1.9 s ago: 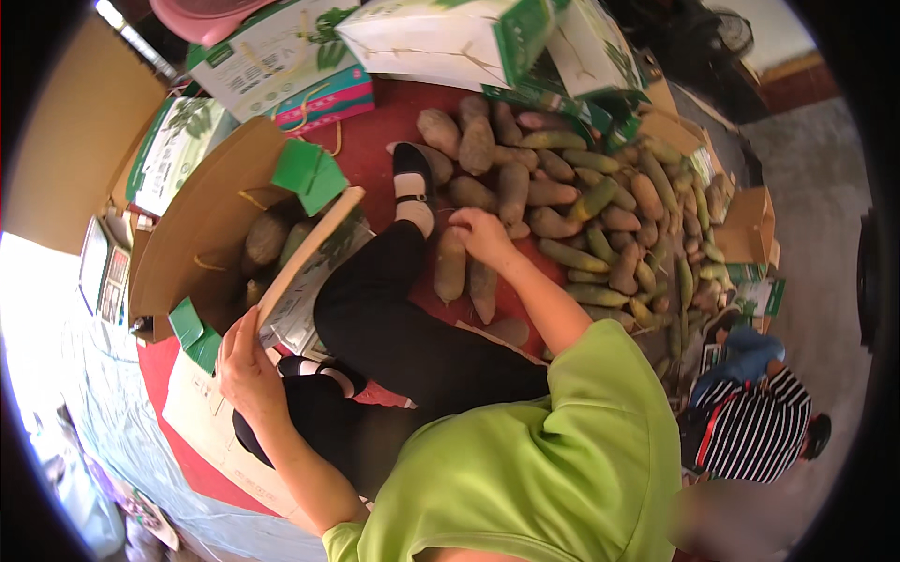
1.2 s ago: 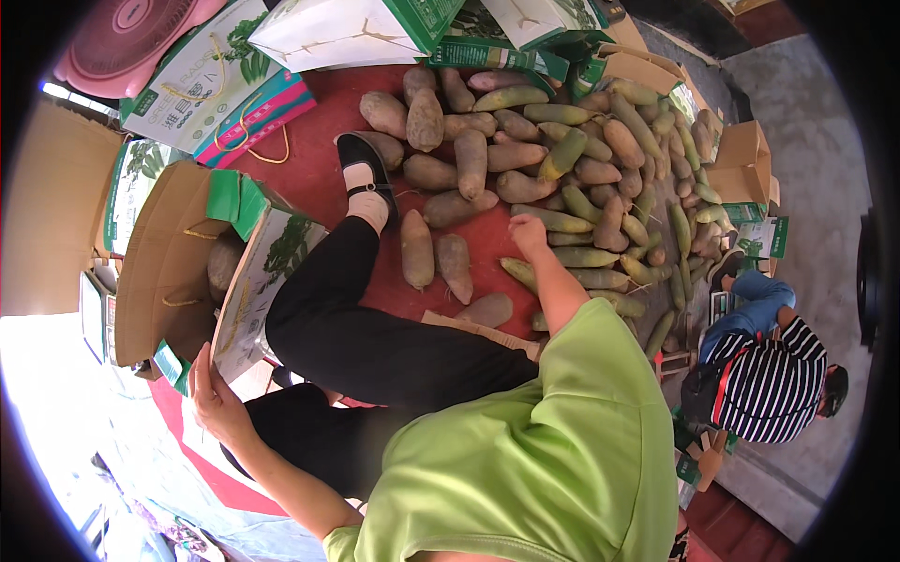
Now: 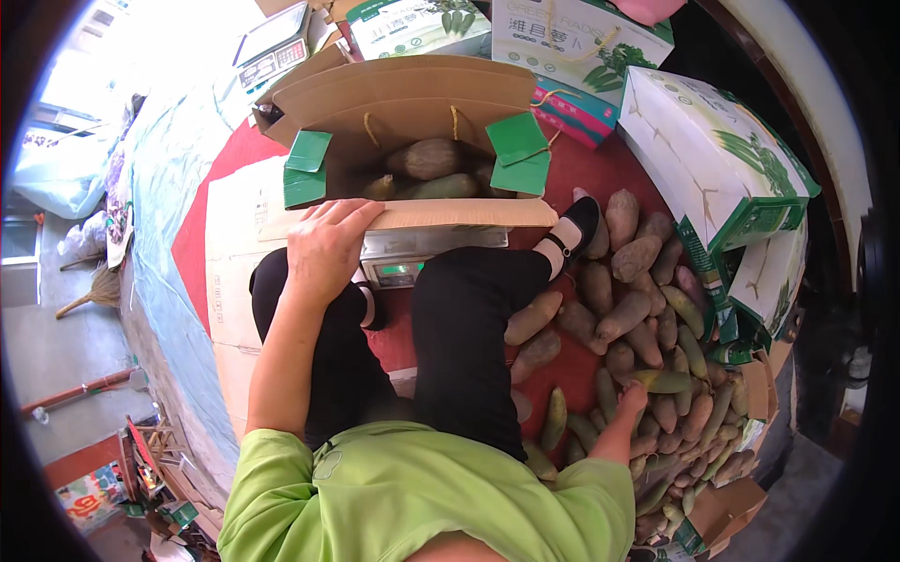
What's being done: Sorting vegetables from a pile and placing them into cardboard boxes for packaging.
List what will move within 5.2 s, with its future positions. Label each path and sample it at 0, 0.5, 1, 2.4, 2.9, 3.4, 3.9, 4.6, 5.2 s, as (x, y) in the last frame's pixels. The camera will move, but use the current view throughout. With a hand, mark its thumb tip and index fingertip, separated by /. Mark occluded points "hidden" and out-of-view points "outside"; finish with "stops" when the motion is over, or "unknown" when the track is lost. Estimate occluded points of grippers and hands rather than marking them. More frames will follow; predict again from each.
green and white cardboard radish box: (415, 155) (426, 161) (429, 158) (412, 152) (418, 156) (424, 163) (413, 167) (263, 244) (265, 398)
yellow-tipped green radish: (661, 381) (652, 380) (668, 272) hidden hidden hidden hidden hidden hidden
left hand: (360, 222)/(377, 204) (384, 225)/(395, 210) (399, 239)/(409, 225) (362, 198)/(370, 186) (245, 161)/(252, 141) (302, 169)/(310, 166) (302, 177)/(313, 172) (216, 296)/(231, 284) (239, 435)/(247, 425)
right hand: (632, 382)/(630, 380) (673, 376)/(671, 373) (761, 291)/(747, 285) (571, 86)/(565, 87) (541, 141)/(540, 142) (552, 149)/(545, 147) (553, 152)/(539, 147) (321, 151)/(336, 148) (261, 333)/(273, 319)

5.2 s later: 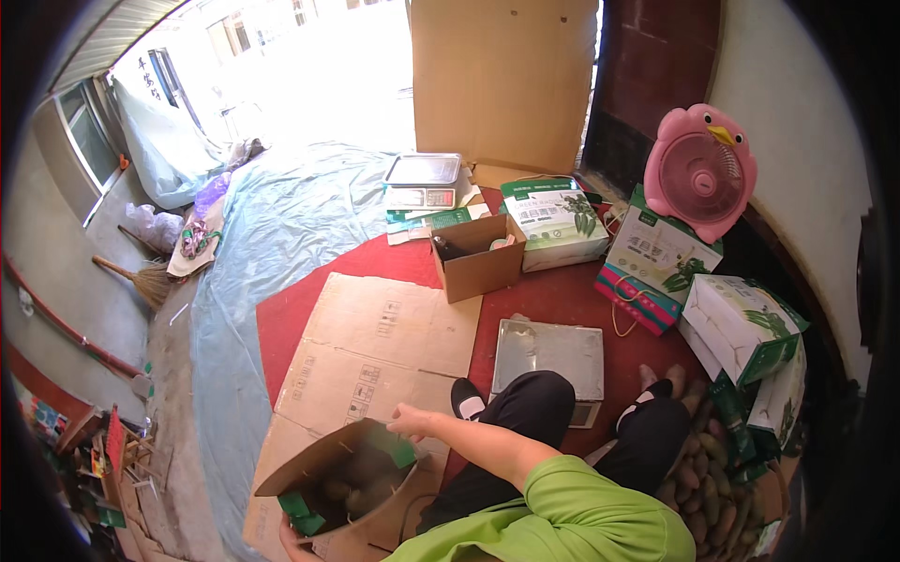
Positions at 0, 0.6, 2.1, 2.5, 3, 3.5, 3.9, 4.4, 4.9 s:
green and white cardboard radish box: (345, 485) (336, 470) (438, 449) stops
green and white cardboard radish box: (742, 327) (742, 327) (739, 327) (738, 324) (720, 334) (714, 336) (723, 372) (683, 338) (571, 332)
left hand: (279, 507)/(293, 502) (258, 471)/(263, 466) (564, 386)/(568, 372) (569, 385)/(573, 372) (572, 385)/(576, 371) (576, 386)/(581, 372) (581, 387)/(584, 373) (582, 389)/(585, 375) (575, 398)/(581, 382)
right hand: (388, 424)/(395, 417) (503, 332)/(502, 327) (762, 375)/(766, 383) (734, 379)/(744, 383) (736, 383)/(736, 385) (723, 395)/(719, 396) (750, 414)/(744, 422) (745, 386)/(743, 390) (663, 346)/(659, 347)

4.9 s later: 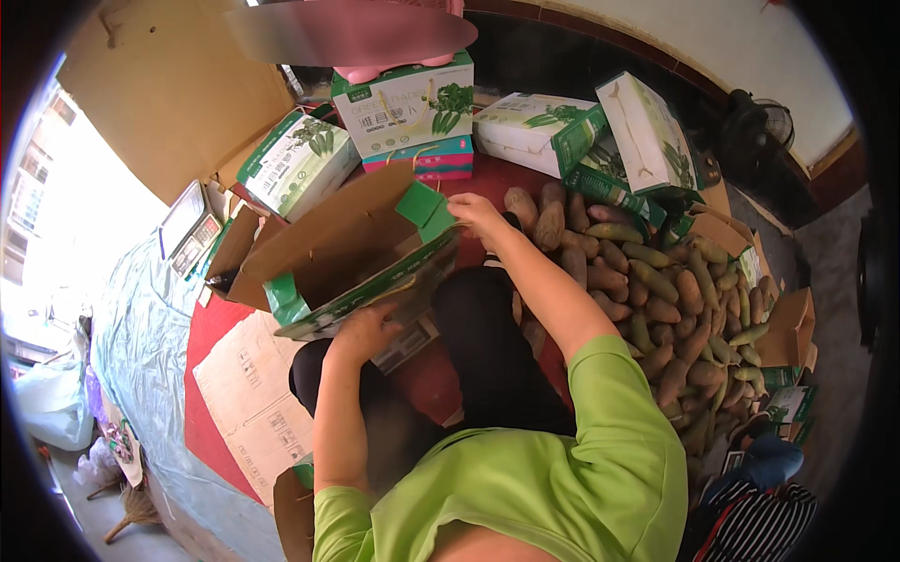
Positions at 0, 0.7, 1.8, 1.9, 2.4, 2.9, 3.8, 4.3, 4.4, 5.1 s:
green and white cardboard radish box: (359, 260) (382, 244) (376, 250) (372, 252) (374, 246) (369, 246) (363, 255) (348, 269) (354, 254) (378, 252)
short green radish: (583, 377) (583, 377) (583, 377) (583, 377) (581, 367) (567, 378) (564, 260) (381, 209) (360, 231) hidden
left hand: (395, 328)/(393, 306) (404, 315)/(408, 292) (327, 305)/(321, 280) (327, 307)/(323, 287) (326, 304)/(322, 296) (326, 305)/(322, 296) (335, 304)/(332, 297) (333, 302)/(329, 296) stops
right hand: (449, 203)/(447, 206) (514, 353)/(518, 358) (569, 391)/(570, 393) (580, 388)/(580, 389) (568, 378)/(573, 362) (559, 385)/(562, 372) (556, 269)/(571, 241) (366, 231)/(365, 188) (356, 250)/(351, 218) (555, 309)/(555, 304)

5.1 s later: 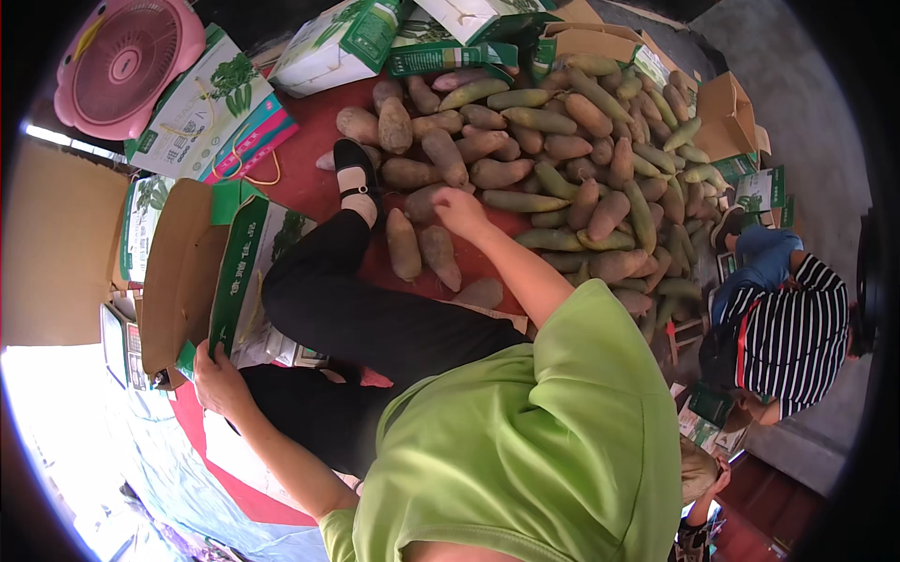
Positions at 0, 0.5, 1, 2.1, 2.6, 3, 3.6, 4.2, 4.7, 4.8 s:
green and white cardboard radish box: (225, 274) (224, 273) (224, 274) (215, 268) (212, 282) (204, 292) (194, 313) (207, 290) (214, 279) (213, 279)
long green radish: (523, 201) (523, 201) (525, 195) (516, 226) (449, 223) (303, 172) (130, 353) hidden hidden hidden
right hand: (438, 207)/(436, 201) (510, 249)/(511, 244) (511, 208)/(511, 198) (498, 239)/(491, 230) (463, 236)/(458, 208) (364, 162)/(365, 106) (179, 279)/(151, 260) (451, 254)/(448, 247) (469, 268)/(467, 261) (469, 254)/(467, 246)

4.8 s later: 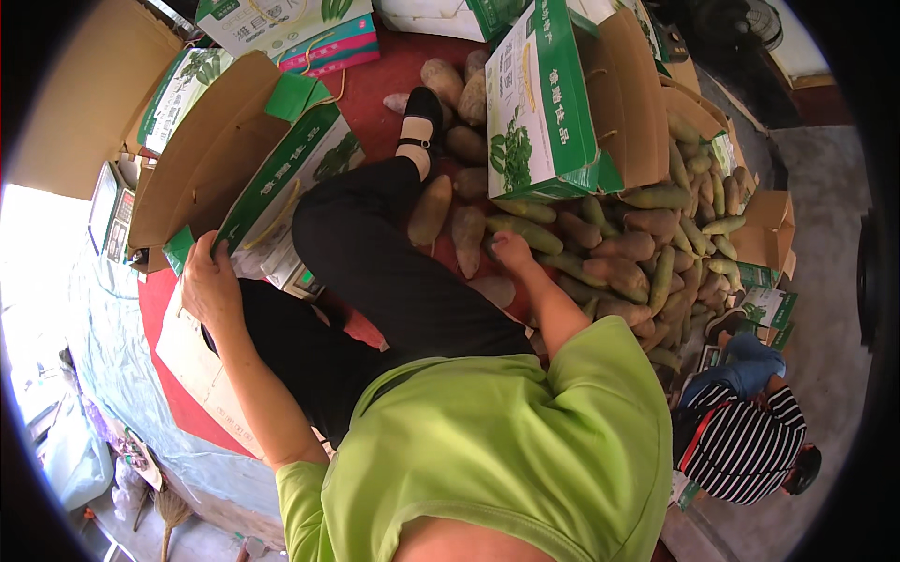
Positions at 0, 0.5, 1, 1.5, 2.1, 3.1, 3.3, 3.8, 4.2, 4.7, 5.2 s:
green and white cardboard radish box: (246, 169) (257, 163) (255, 172) (241, 168) (234, 171) (248, 167) (246, 161) (237, 171) (234, 174) (223, 182) (221, 187)
green and white cardboard radish box: (570, 105) (570, 105) (583, 105) (589, 99) outside outside outside stops
long pale green radish: (525, 209) (525, 209) (525, 209) (525, 209) (525, 209) (525, 209) (521, 204) (527, 205) (520, 203) (541, 148) (220, 97)
left hand: (222, 238)/(215, 229) (216, 241)/(211, 232) (217, 240)/(212, 231) (224, 240)/(220, 231) (224, 238)/(222, 233) (220, 240)/(214, 231) (220, 240)/(215, 232) (223, 239)/(219, 233) (225, 236)/(223, 232) (227, 245)/(230, 239) (231, 247)/(234, 241)
right hand: (496, 247)/(497, 239) (531, 217)/(536, 210) (604, 195)/(617, 190) (618, 176)/(626, 172) (649, 25)/(654, 16) (533, 237)/(533, 228) (516, 212)/(514, 200) (501, 206)/(501, 199) (527, 213)/(525, 194) (566, 155)/(585, 140) (352, 57)/(381, 8)

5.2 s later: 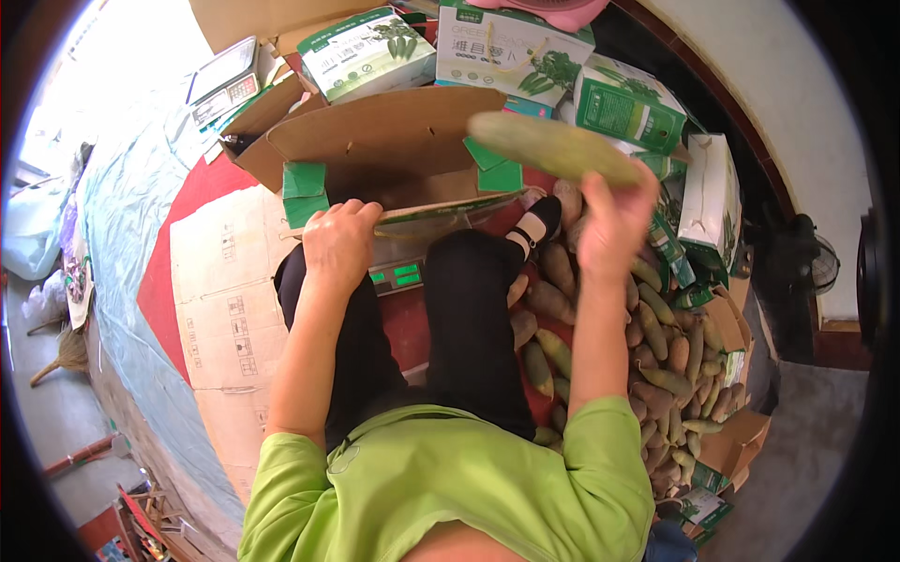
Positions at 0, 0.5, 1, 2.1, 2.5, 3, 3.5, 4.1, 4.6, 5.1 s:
green and white cardboard radish box: (398, 166) (411, 166) (423, 175) (421, 167) (412, 164) (400, 164) (386, 165) (413, 174) (421, 170) (423, 168)
yellowish green radish: hidden hidden (596, 375) (546, 337) (549, 335) (614, 239) (455, 123) hidden hidden hidden
left hand: (368, 219)/(374, 216) (367, 206)/(368, 199) (359, 203)/(358, 193) (364, 205)/(364, 195) (368, 207)/(368, 198) (369, 206)/(371, 203) (369, 209)/(372, 208) (367, 202)/(368, 192) (360, 199)/(358, 187) (358, 200)/(354, 190)
right hand: (590, 176)/(624, 158) (588, 267)/(593, 261) (516, 377)/(518, 373) (536, 349)/(554, 328) (543, 352)/(560, 333) (602, 250)/(637, 232) (446, 147)/(471, 96) (585, 244)/(592, 234) (540, 369)/(547, 366) (524, 376)/(549, 365)

